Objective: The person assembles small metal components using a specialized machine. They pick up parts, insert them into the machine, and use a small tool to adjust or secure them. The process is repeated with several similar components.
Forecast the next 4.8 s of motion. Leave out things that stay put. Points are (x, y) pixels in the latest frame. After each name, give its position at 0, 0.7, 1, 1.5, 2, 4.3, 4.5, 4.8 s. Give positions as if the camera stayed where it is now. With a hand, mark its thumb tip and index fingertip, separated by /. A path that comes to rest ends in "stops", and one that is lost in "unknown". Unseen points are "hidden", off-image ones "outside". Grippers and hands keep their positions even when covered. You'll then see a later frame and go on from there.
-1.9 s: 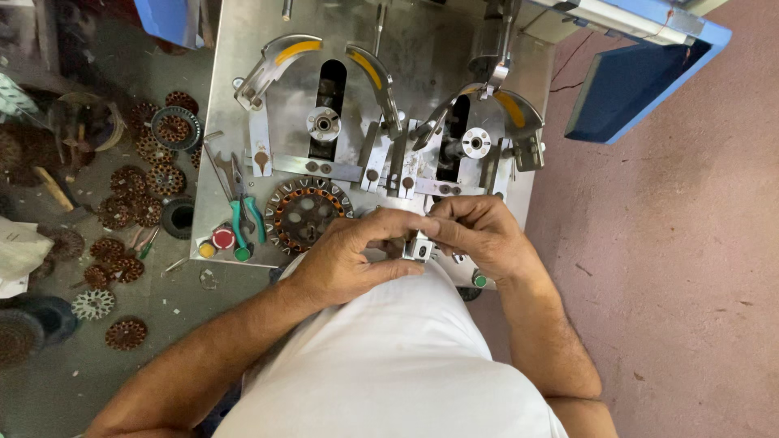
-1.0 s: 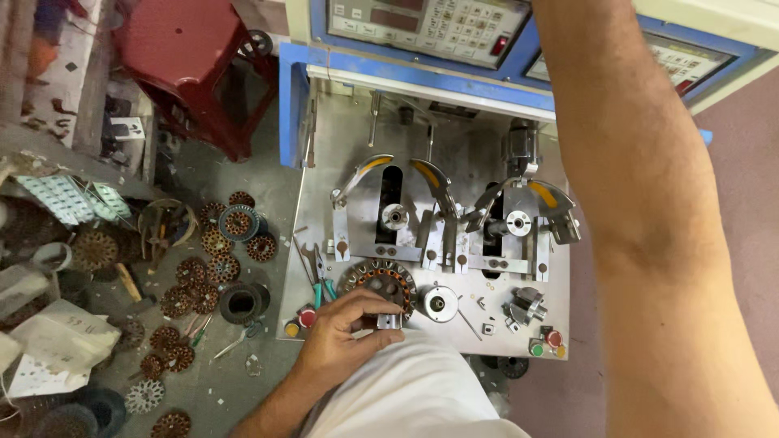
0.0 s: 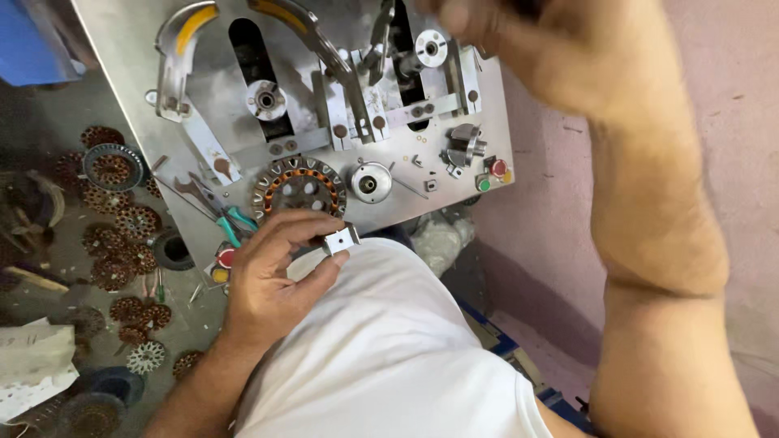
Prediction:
small steel block with hole: (341, 240) (358, 240) (353, 241) (356, 241) (345, 242) hidden hidden hidden
small slotted steel bracket: (431, 185) (396, 191) (394, 200) (396, 202) hidden hidden hidden hidden
left hand: (343, 259)/(336, 225) (356, 262)/(354, 233) (352, 263)/(350, 232) (355, 264)/(353, 231) (346, 264)/(344, 228) outside outside unknown

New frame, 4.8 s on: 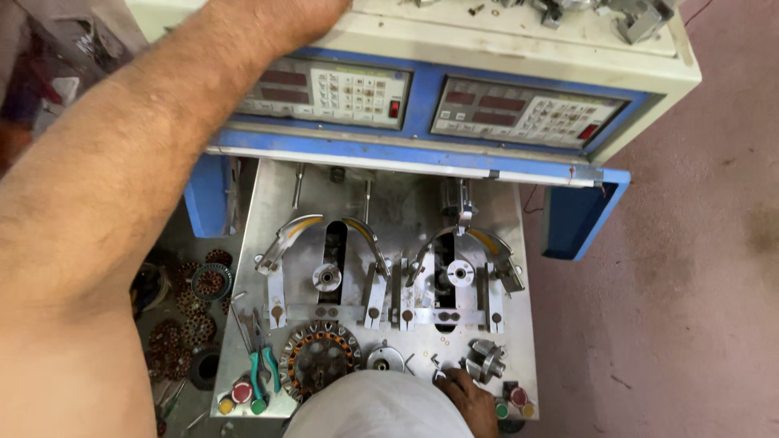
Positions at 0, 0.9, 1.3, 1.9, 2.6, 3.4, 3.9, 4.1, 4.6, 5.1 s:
small steel block with hole: hidden hidden hidden (370, 362) (371, 355) (373, 353) (373, 353) (374, 354) (375, 355) (371, 341)
right hand: (447, 395)/(437, 381) (424, 346)/(421, 335) (406, 339)/(408, 340) (385, 366)/(387, 364) (385, 352)/(385, 346) (385, 362)/(388, 341) (387, 360)/(387, 345) (388, 361)/(388, 346) (386, 361)/(388, 344) (422, 341)/(425, 328)

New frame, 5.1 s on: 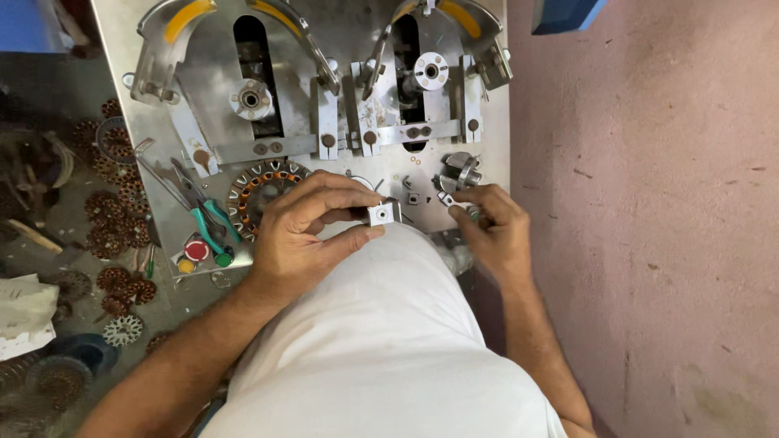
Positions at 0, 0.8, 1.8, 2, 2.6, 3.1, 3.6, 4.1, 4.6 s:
small steel block with hole: (383, 214) (391, 227) (407, 220) (399, 216) (397, 205) (397, 197) (400, 194) (382, 234) (371, 252)
small slotted steel bracket: (414, 198) (419, 215) (397, 242) (379, 241) (366, 242) (367, 234) (364, 237) (352, 271) (350, 280)
thin dark hex key: hidden hidden (508, 211) (497, 193) (484, 192) (485, 172) (483, 178) (438, 235) (423, 254)
left hand: (375, 234)/(375, 201) (383, 246)/(384, 213) (405, 241)/(405, 186) (403, 237)/(401, 179) (404, 229)/(395, 170) (405, 223)/(395, 169) (408, 221)/(400, 167) (388, 254)/(390, 218) (377, 270)/(379, 238)
right hand: (452, 211)/(455, 198) (407, 215)/(420, 214) (442, 227)/(447, 209) (436, 218)/(438, 200) (427, 209)/(431, 195) (428, 197)/(433, 185) (429, 197)/(432, 187) (407, 242)/(399, 229) (387, 268)/(386, 249)

